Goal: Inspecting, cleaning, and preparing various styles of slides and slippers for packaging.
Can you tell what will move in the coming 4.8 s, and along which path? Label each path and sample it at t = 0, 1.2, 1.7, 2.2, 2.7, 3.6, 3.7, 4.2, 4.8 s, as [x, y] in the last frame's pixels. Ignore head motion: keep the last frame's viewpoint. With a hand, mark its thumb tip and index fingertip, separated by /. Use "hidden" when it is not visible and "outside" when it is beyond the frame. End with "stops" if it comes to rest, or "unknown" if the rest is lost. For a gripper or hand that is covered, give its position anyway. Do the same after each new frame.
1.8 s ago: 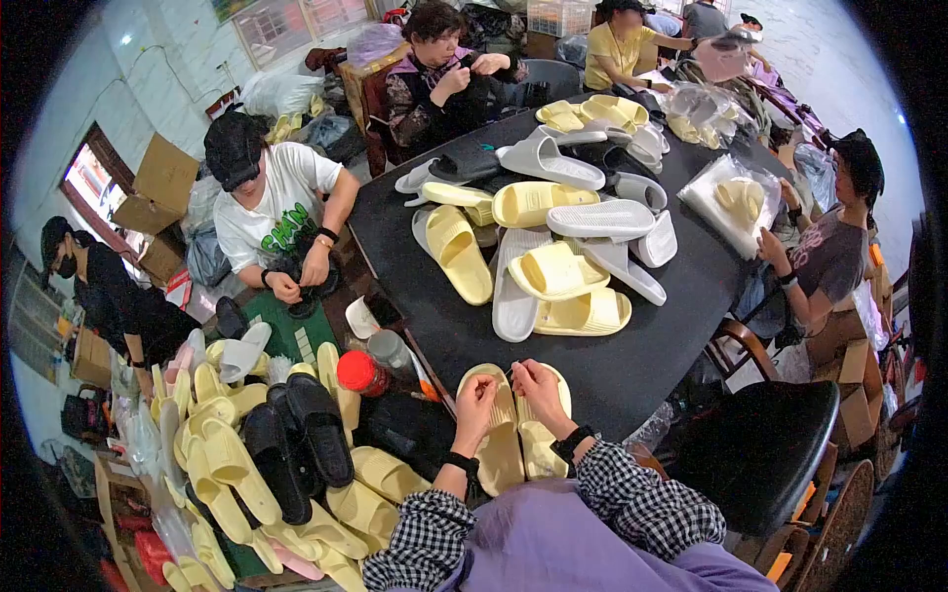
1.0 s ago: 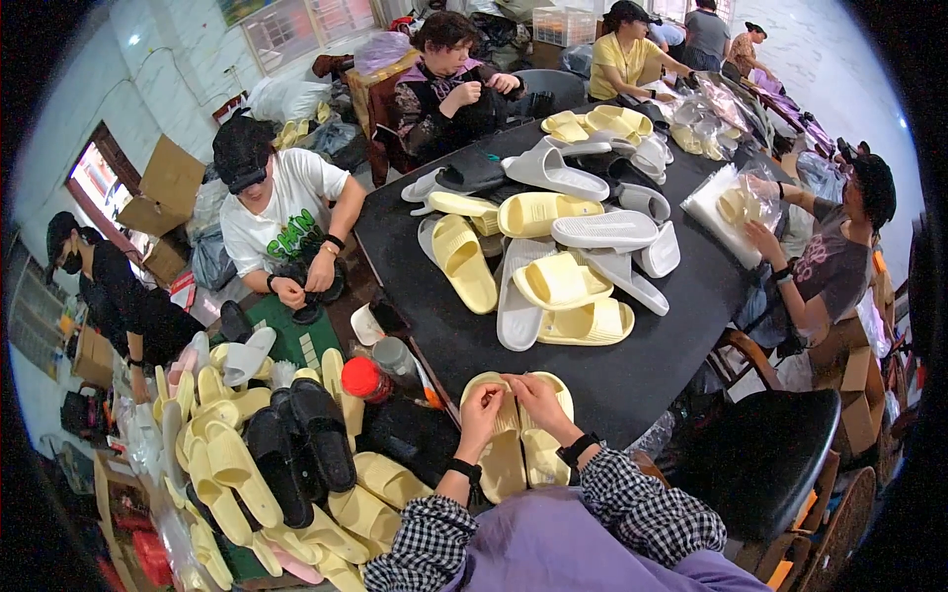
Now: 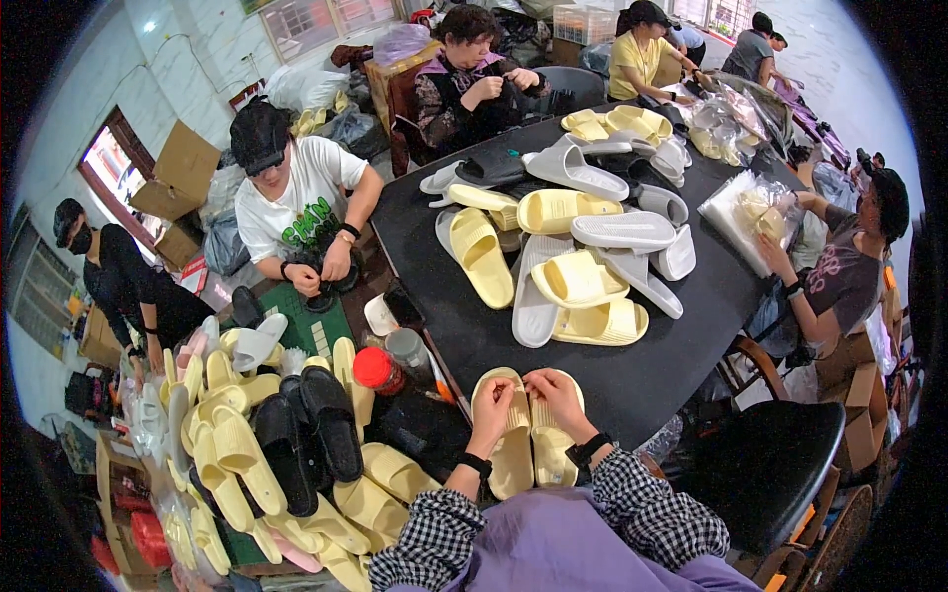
yellow ribbed slide: [505, 432] [504, 435] [505, 433] [511, 432] [504, 427] [483, 421] [448, 424] [402, 450] [393, 466]
yellow ribbed slide: [555, 429] [554, 430] [555, 429] [559, 431] [556, 427] [544, 423] [515, 427] [474, 460] [465, 471]
yellow ribbed slide: [579, 278] [579, 278] [579, 278] [579, 278] [579, 278] [577, 279] [573, 279] [603, 406] [584, 401]
yellow ribbed slide: [567, 212] [567, 212] [567, 212] [567, 212] [567, 212] [567, 212] [567, 212] [570, 327] [561, 355]
left hand: [513, 387]/[513, 384] [511, 385]/[510, 385] [510, 383]/[510, 384] [507, 385]/[506, 380] [518, 463]/[522, 445] [538, 463]/[524, 443] [508, 468]/[490, 454] [467, 498]/[448, 475] [456, 503]/[443, 488]
right hand: [533, 376]/[525, 378] [536, 376]/[529, 380] [537, 378]/[530, 381] [536, 376]/[527, 371] [703, 327]/[699, 323] [589, 284]/[596, 278] [586, 283]/[592, 282] [597, 417]/[606, 412] [622, 395]/[618, 371]

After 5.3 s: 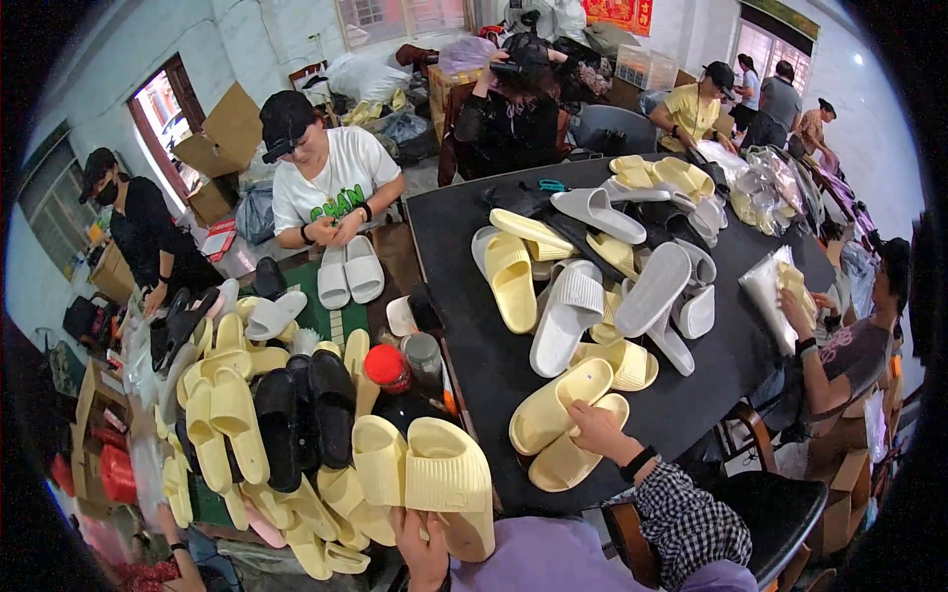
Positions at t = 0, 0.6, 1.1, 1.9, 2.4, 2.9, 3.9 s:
yellow ribbed slide: [381, 471] [368, 460] [279, 485] [183, 530] [160, 480] hidden hidden
yellow ribbed slide: [450, 485] [441, 476] [340, 500] [205, 521] [182, 480] hidden hidden
yellow ribbed slide: [579, 445] [596, 432] [593, 430] [598, 427] [567, 446] [561, 453] [561, 443]
yellow ribbed slide: [560, 406] [558, 451] [548, 450] [561, 445] [525, 441] [515, 436] [513, 435]
left hand: [439, 517]/[415, 492] [426, 510]/[417, 490] [333, 525]/[318, 508] [193, 531]/[191, 527] [208, 473]/[204, 456] [524, 489]/[541, 458] [536, 473]/[542, 446]
right hand: [573, 437]/[572, 416] [577, 447]/[590, 426] [572, 446]/[591, 434] [585, 439]/[597, 443] [541, 447]/[550, 452] [639, 461]/[628, 448] [647, 492]/[635, 490]

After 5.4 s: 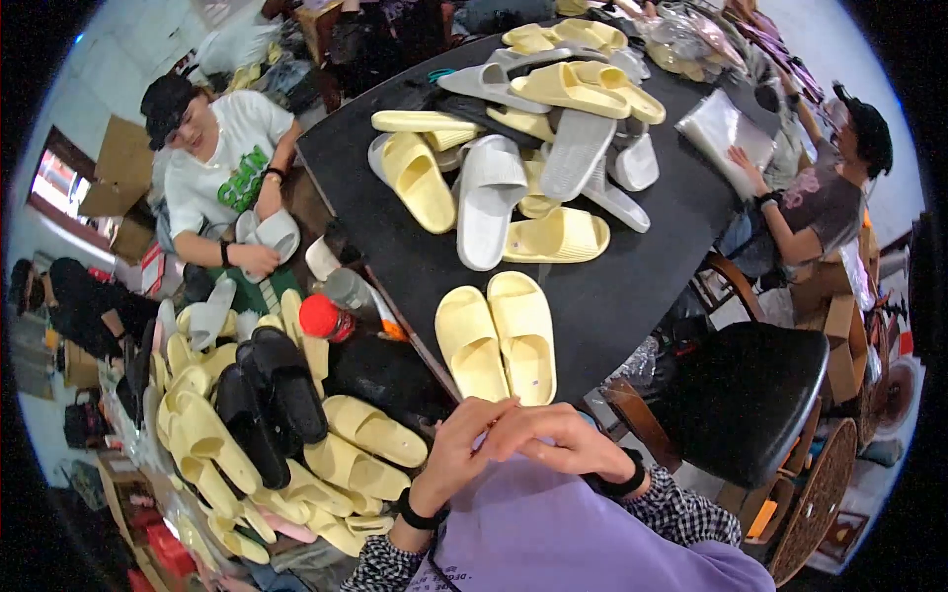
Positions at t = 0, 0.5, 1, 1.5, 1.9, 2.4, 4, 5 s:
yellow ribbed slide: [523, 337] [523, 337] [522, 340] [525, 336] [516, 351] [516, 352] [515, 350] [514, 358]
yellow ribbed slide: [471, 348] [471, 348] [470, 353] [474, 349] [465, 364] stops
left hand: [505, 437]/[511, 399] [450, 419]/[453, 412] [500, 398]/[489, 372] [515, 361]/[497, 344] [500, 373]/[491, 366] [511, 382]/[492, 365] [502, 372]/[487, 360] [506, 358]/[485, 370]
right hand: [521, 453]/[501, 454] [619, 358]/[620, 343] [535, 372]/[533, 352] [488, 341]/[507, 348] [478, 360]/[495, 340] [475, 359]/[490, 347] [486, 373]/[497, 353] [488, 284]/[488, 283]

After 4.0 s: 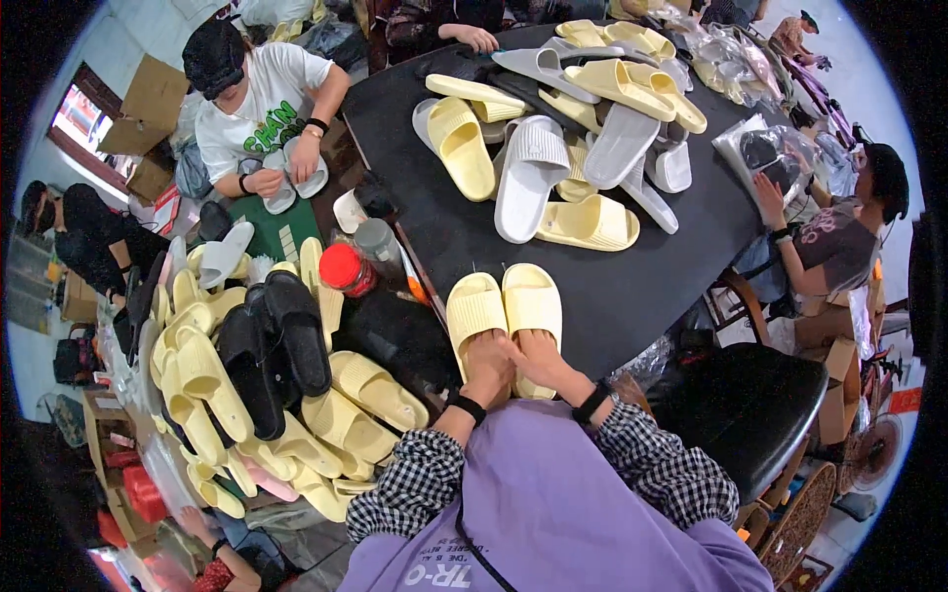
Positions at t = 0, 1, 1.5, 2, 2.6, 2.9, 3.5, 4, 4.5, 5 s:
left hand: [515, 349]/[503, 335] [523, 335]/[499, 345] [521, 339]/[498, 346] [521, 337]/[498, 345] [521, 338]/[497, 345] [520, 356]/[496, 335] [489, 291]/[490, 272] [488, 288]/[488, 285] stops
right hand: [502, 347]/[514, 329] [517, 258]/[517, 257] [470, 284]/[468, 275] [475, 291]/[466, 279] [471, 295]/[466, 290] [490, 266]/[491, 262] [494, 281]/[490, 281] [504, 275]/[497, 274] [498, 281]/[495, 283] [496, 280]/[492, 279]

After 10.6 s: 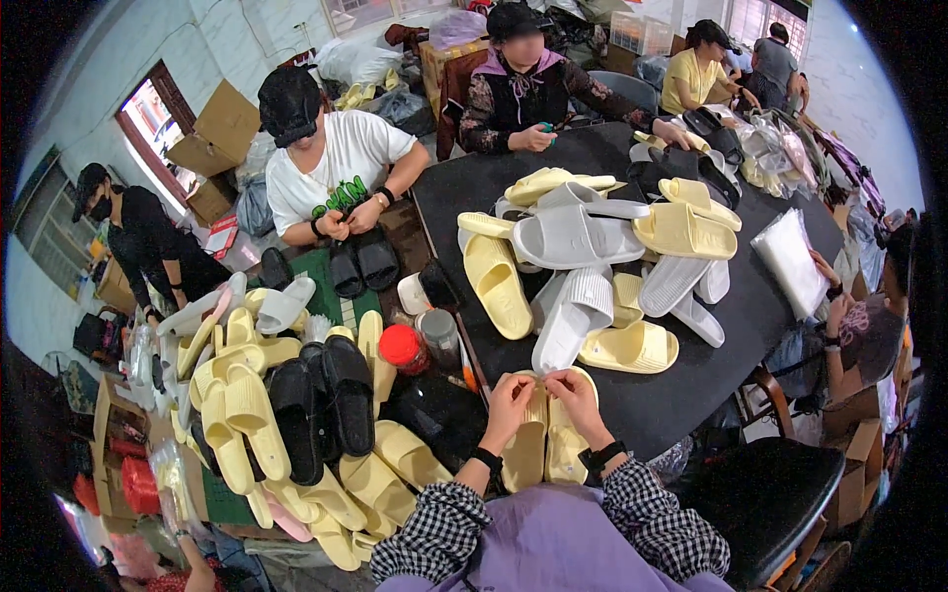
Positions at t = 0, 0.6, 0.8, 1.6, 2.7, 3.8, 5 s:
yellow ribbed slide: [572, 429] [572, 432] [572, 431] [571, 429] [571, 426] [492, 425] [446, 480]
yellow ribbed slide: [523, 432] [524, 433] [525, 432] [524, 431] [520, 424] [433, 431] [395, 465]
light gray ribbed slide: [572, 318] [572, 318] [572, 318] [572, 318] [572, 318] [572, 318] [547, 436]
left hand: [532, 384]/[530, 384] [533, 384]/[532, 383] [532, 383]/[532, 382] [530, 382]/[528, 383] [556, 455]/[563, 417] [487, 461]/[475, 457] [426, 497]/[422, 481]
right hand: [550, 382]/[546, 380] [557, 377]/[548, 375] [551, 381]/[543, 379] [564, 372]/[558, 370] [809, 368]/[808, 350] [620, 315]/[626, 312] [570, 419]/[570, 411]

